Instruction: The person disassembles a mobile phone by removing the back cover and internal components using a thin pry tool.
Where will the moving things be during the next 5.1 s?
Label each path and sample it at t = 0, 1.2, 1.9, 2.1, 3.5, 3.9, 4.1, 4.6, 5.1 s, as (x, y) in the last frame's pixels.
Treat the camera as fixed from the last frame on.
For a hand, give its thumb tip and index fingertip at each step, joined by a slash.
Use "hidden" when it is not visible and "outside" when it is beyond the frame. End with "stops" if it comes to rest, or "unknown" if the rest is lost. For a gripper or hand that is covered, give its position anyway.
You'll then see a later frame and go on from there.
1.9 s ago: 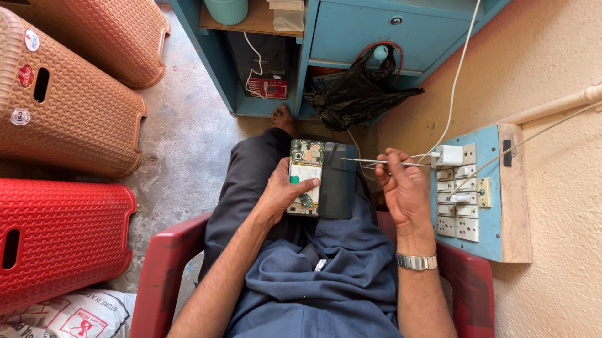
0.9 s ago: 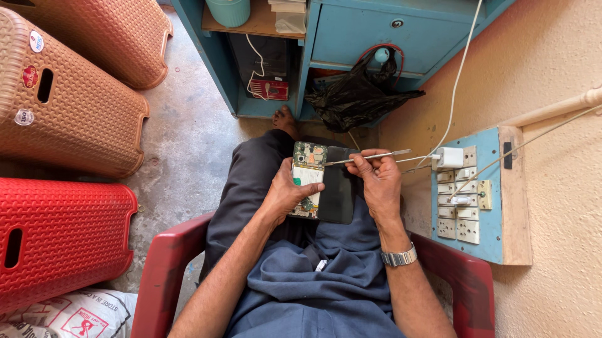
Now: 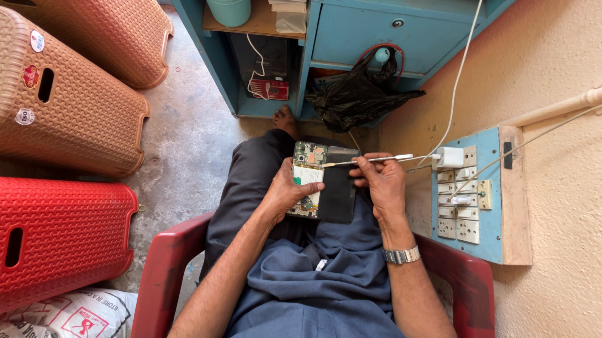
opened phone with green battery tab: (308, 180) (308, 180) (306, 180) (306, 180) (305, 177) (305, 180) (305, 182) (294, 195) (294, 195)
black phone screen panel: (340, 185) (340, 184) (339, 185) (339, 184) (338, 175) (338, 175) (337, 175) (326, 171) (321, 162)
thin metal pry tool: (367, 161) (367, 165) (364, 164) (364, 163) (346, 251) (352, 250) (383, 231) (365, 200) (374, 191)
left hand: (323, 185)/(306, 163) (323, 185)/(306, 162) (321, 185)/(305, 162) (320, 185)/(305, 162) (321, 179)/(299, 164) (322, 180)/(299, 168) (321, 181)/(299, 170) (310, 191)/(286, 180) (270, 182)/(276, 170)
right hand: (362, 158)/(364, 156) (363, 163)/(363, 162) (357, 164)/(359, 161) (358, 162)/(360, 159) (338, 250)/(342, 243) (347, 248)/(348, 240) (370, 233)/(370, 223) (338, 205)/(351, 182) (335, 194)/(341, 169)

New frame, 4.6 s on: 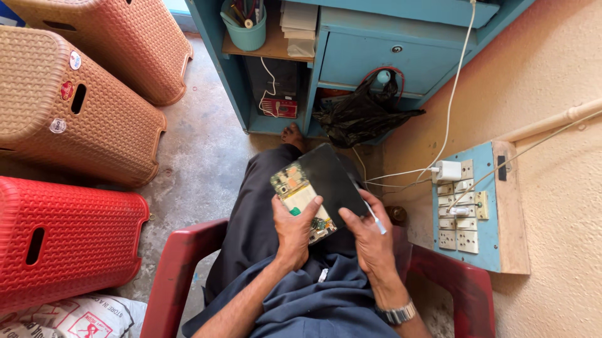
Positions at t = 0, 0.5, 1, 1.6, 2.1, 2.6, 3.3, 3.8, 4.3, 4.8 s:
opened phone with green battery tab: (303, 203) (304, 202) (327, 216) (323, 210) (323, 209) (323, 209) (323, 210) (325, 215) stops
black phone screen panel: (334, 181) (330, 171) (332, 180) (322, 177) (325, 176) (325, 176) (326, 177) (333, 177) (412, 96) outside
thin metal pry tool: (371, 210) (380, 201) (375, 184) (401, 218) (397, 232) (386, 234) (386, 237) (381, 190) (452, 150) outside
left hand: (318, 199)/(296, 189) (282, 189)/(287, 178) (305, 184)/(314, 187) (302, 182)/(308, 188) (304, 180)/(309, 186) (303, 181)/(309, 185) (304, 182)/(309, 189) (308, 183)/(317, 185) (313, 183)/(318, 190) (317, 181)/(320, 190)
right hand: (345, 214)/(357, 193) (343, 202)/(348, 180) (358, 194)/(353, 175) (416, 221)/(403, 213) (391, 231)/(392, 220) (376, 229)/(378, 225) (377, 232)/(381, 230) (368, 196)/(368, 193) (447, 131)/(449, 132) outside

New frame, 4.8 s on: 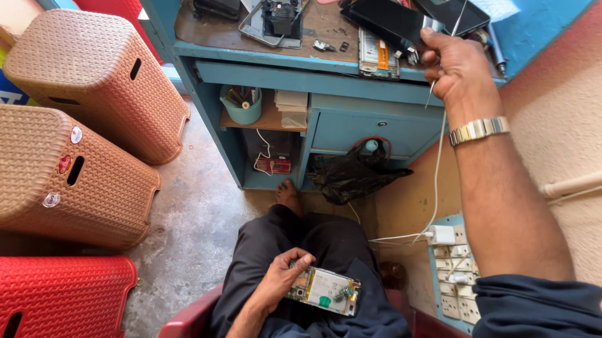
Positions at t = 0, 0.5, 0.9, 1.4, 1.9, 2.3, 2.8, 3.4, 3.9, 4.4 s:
opened phone with green battery tab: (323, 289) (322, 290) (321, 288) (322, 290) (322, 288) (314, 276) (360, 223) (438, 1) (419, 10) (409, 15)
black phone screen panel: (388, 21) (376, 23) (373, 16) (409, 12) (449, 7) (458, 11) stops
thin metal pry tool: (448, 47) outside (401, 2) hidden hidden hidden hidden (464, 48) (466, 6) (511, 4)
left hand: (310, 256)/(313, 263) (309, 255)/(313, 263) (307, 256)/(312, 261) (306, 256)/(312, 263) (305, 253)/(311, 262) (292, 239)/(299, 242) (274, 184)/(308, 191) (294, 237)/(298, 235) stops
right hand: (425, 28)/(428, 37) (396, 34)/(427, 19) (383, 43)/(408, 14) (444, 9)/(469, 4) (451, 1)/(473, 0) (359, 219)/(360, 212) (402, 231)/(397, 226) outside (443, 15)/(453, 12) (512, 18)/(514, 11)

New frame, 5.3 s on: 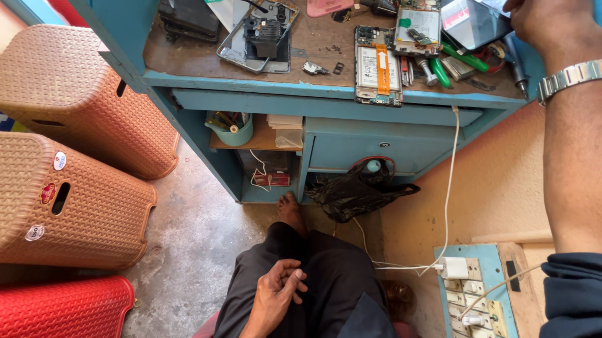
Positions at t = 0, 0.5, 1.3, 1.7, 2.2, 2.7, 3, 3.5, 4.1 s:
eyeglasses: (246, 4) (246, 4) (295, 180) (332, 313) hidden hidden hidden hidden hidden
left hand: (299, 272)/(301, 265) (213, 98)/(208, 99) outside (264, 307)/(267, 287) outside outside outside outside outside/(217, 333)
right hand: (521, 8)/(514, 10) (511, 29)/(506, 31) (416, 250)/(412, 237) (404, 295)/(412, 244) outside outside outside (455, 172)/(444, 158) (398, 95)/(387, 99)

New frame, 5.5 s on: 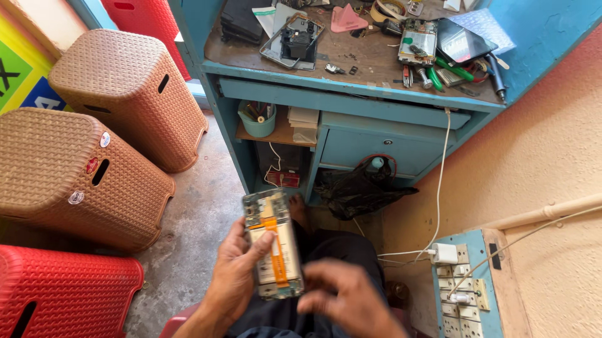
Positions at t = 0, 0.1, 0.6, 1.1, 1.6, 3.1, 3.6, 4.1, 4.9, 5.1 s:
opened phone with orange flex cable: (273, 244) (264, 244) (266, 254) (253, 252) (252, 250) stops
small silver and black phone component: (334, 69) (334, 69) hidden hidden hidden (337, 73) (363, 51) (343, 55) (349, 52) (352, 46)
left hand: (268, 234)/(268, 215) (260, 233)/(259, 216) (266, 245)/(259, 229) (254, 244)/(246, 230) (252, 245)/(243, 228) stops
right hand: (304, 295)/(304, 273) (310, 243)/(315, 223) (289, 76)/(292, 65) (317, 61)/(317, 58) (290, 58)/(309, 39) (347, 73)/(358, 65) (363, 54)/(370, 51) (346, 58)/(353, 53) (351, 59)/(361, 54) (353, 52)/(363, 49)

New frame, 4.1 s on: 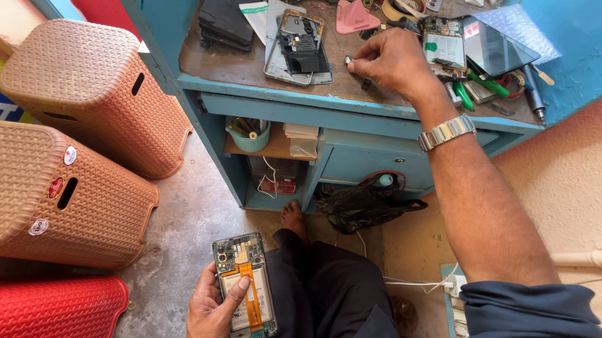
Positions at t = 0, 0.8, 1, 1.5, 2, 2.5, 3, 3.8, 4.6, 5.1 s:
grey phone back housing with black inner cover: (294, 47) (294, 47) (294, 47) (294, 47) (295, 47) (300, 39) (306, 43) (385, 31) (384, 64) (391, 65)
small silver and black phone component: (349, 61) (356, 57) (360, 51) (306, 47) (292, 58) (296, 57) (325, 53) (382, 45) (380, 72) (378, 73)
right hand: (353, 65)/(360, 58) (358, 65)/(370, 60) (360, 57)/(372, 54) (309, 52)/(319, 47) (274, 77)/(322, 34) (285, 74)/(322, 38) (294, 75)/(323, 60) (369, 60)/(396, 62) (370, 86)/(406, 76) (325, 66)/(350, 42)

